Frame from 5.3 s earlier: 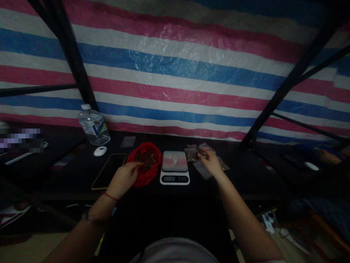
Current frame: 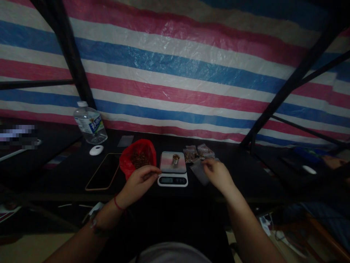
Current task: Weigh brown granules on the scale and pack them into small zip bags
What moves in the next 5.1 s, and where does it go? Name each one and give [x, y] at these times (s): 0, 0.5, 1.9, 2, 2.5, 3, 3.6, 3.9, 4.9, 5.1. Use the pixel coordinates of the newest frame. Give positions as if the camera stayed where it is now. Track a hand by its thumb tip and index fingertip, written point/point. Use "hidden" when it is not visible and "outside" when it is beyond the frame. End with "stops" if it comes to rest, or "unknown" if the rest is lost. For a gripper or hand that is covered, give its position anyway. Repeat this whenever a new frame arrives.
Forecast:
small clear measuring cup: [176, 160] hidden [188, 142] [190, 140] [190, 143] [190, 144] [187, 145] [174, 159] stops
small empty clear zip bag: [200, 172] [170, 177] [144, 153] [143, 155] [141, 218] [135, 219] [132, 221] stops
left hand: [158, 175]/[162, 173] [159, 175]/[161, 172] [135, 158]/[128, 152] [132, 158]/[129, 152] [147, 204]/[153, 214] [142, 206]/[156, 206] [142, 208]/[154, 208] [141, 209]/[154, 209] [143, 207]/[152, 213] [142, 208]/[151, 214]
right hand: [204, 166]/[200, 166] [171, 165]/[163, 168] [184, 146]/[186, 134] [186, 144]/[188, 132] [187, 146]/[189, 134] [186, 148]/[188, 136] [182, 149]/[183, 139] [171, 163]/[172, 152] [196, 164]/[194, 164] [195, 164]/[194, 164]

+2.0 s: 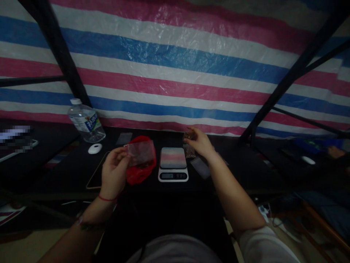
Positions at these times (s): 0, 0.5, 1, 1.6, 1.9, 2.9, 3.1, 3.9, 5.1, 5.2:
small clear measuring cup: [189, 135] [190, 138] [190, 139] [186, 141] [174, 155] [173, 156] [173, 156] [173, 156] [173, 155] [171, 151]
small empty clear zip bag: [141, 153] [141, 215] [136, 216] [133, 218] [131, 220] [131, 219] [130, 219] [128, 221] [127, 208] [125, 202]
left hand: [130, 156]/[126, 150] [148, 201]/[154, 210] [143, 203]/[157, 202] [143, 205]/[155, 203] [142, 206]/[155, 205] [144, 204]/[153, 209] [143, 205]/[152, 209] [143, 206]/[151, 211] [142, 187]/[151, 186] [141, 181]/[146, 180]
right hand: [185, 140]/[187, 127] [186, 142]/[188, 130] [186, 144]/[187, 132] [182, 145]/[182, 134] [171, 159]/[171, 148] [196, 159]/[194, 159] [195, 159]/[194, 159] [172, 152]/[170, 153] [173, 158]/[171, 147] [168, 156]/[167, 145]

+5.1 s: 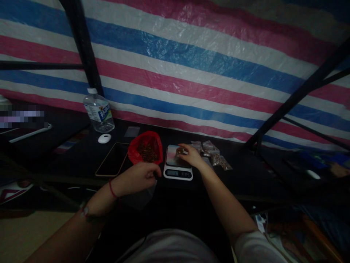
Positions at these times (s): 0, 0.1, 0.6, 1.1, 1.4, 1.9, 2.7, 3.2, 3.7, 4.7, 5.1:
small clear measuring cup: [179, 153] [178, 149] [146, 146] [142, 145] [140, 146] [141, 149] [145, 145] [153, 148] [179, 153] stops
small empty clear zip bag: [141, 197] [139, 190] [142, 172] [144, 169] [144, 168] [142, 168] [141, 165] [139, 166] [148, 180] [169, 184] [170, 182]
left hand: [151, 179]/[159, 179] [151, 173]/[155, 173] [142, 155]/[145, 139] [142, 151]/[141, 139] [140, 152]/[140, 139] [136, 153]/[141, 141] [138, 149]/[140, 132] [137, 147]/[139, 138] [151, 154]/[153, 151] [171, 176]/[174, 163] [173, 189]/[180, 170]
right hand: [179, 156]/[178, 145] [175, 153]/[175, 142] [143, 149]/[143, 142] [140, 151]/[142, 141] [141, 149]/[141, 143] [136, 155]/[138, 147] [141, 151]/[142, 142] [152, 154]/[152, 143] [179, 157]/[180, 147] [180, 176]/[174, 176] [173, 190]/[171, 194]

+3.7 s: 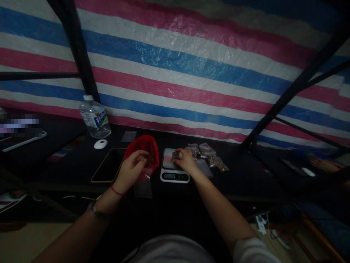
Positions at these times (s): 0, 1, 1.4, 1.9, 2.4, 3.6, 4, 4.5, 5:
small empty clear zip bag: [143, 184] [164, 187] [167, 186] [154, 169] [124, 154] [128, 157] stops
left hand: [146, 158]/[149, 155] [166, 179]/[170, 166] [169, 192]/[176, 173] [161, 173]/[159, 158] [132, 153]/[127, 153] [132, 159]/[132, 157] stops
right hand: [176, 160]/[176, 151] [176, 178]/[170, 180] [170, 194]/[168, 197] [158, 164]/[157, 161] [139, 161]/[136, 158] [143, 160]/[140, 159] [146, 157]/[142, 157] [146, 161]/[144, 160] [149, 156]/[146, 158]

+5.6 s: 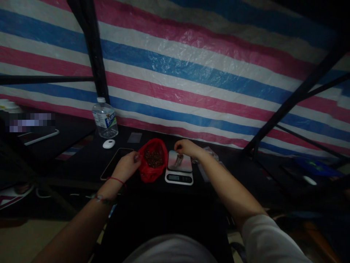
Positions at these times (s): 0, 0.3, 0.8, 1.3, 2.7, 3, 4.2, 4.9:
small empty clear zip bag: [136, 158] [137, 158] [137, 158] [137, 158] [136, 158] [136, 158] [142, 159] [144, 166]
left hand: [141, 159]/[140, 158] [141, 160]/[141, 159] [141, 160]/[141, 159] [141, 160]/[140, 159] [141, 160]/[140, 158] [141, 160]/[140, 158] [149, 161]/[145, 159] [147, 169]/[145, 170]
right hand: [179, 152]/[175, 152] [181, 156]/[179, 156] [181, 157]/[179, 157] [182, 155]/[180, 155] [186, 156]/[184, 156] [189, 157]/[186, 155] [162, 154]/[157, 153] [150, 162]/[148, 161]

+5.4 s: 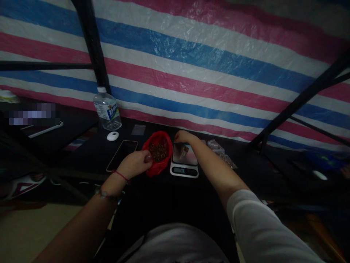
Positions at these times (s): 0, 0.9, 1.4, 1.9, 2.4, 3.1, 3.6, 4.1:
right hand: [176, 142]/[175, 142] [190, 144]/[190, 145] [190, 151]/[189, 151] [190, 150]/[188, 150] [186, 160]/[184, 160] [161, 148]/[159, 148] [159, 158]/[156, 158] [160, 158]/[157, 158]

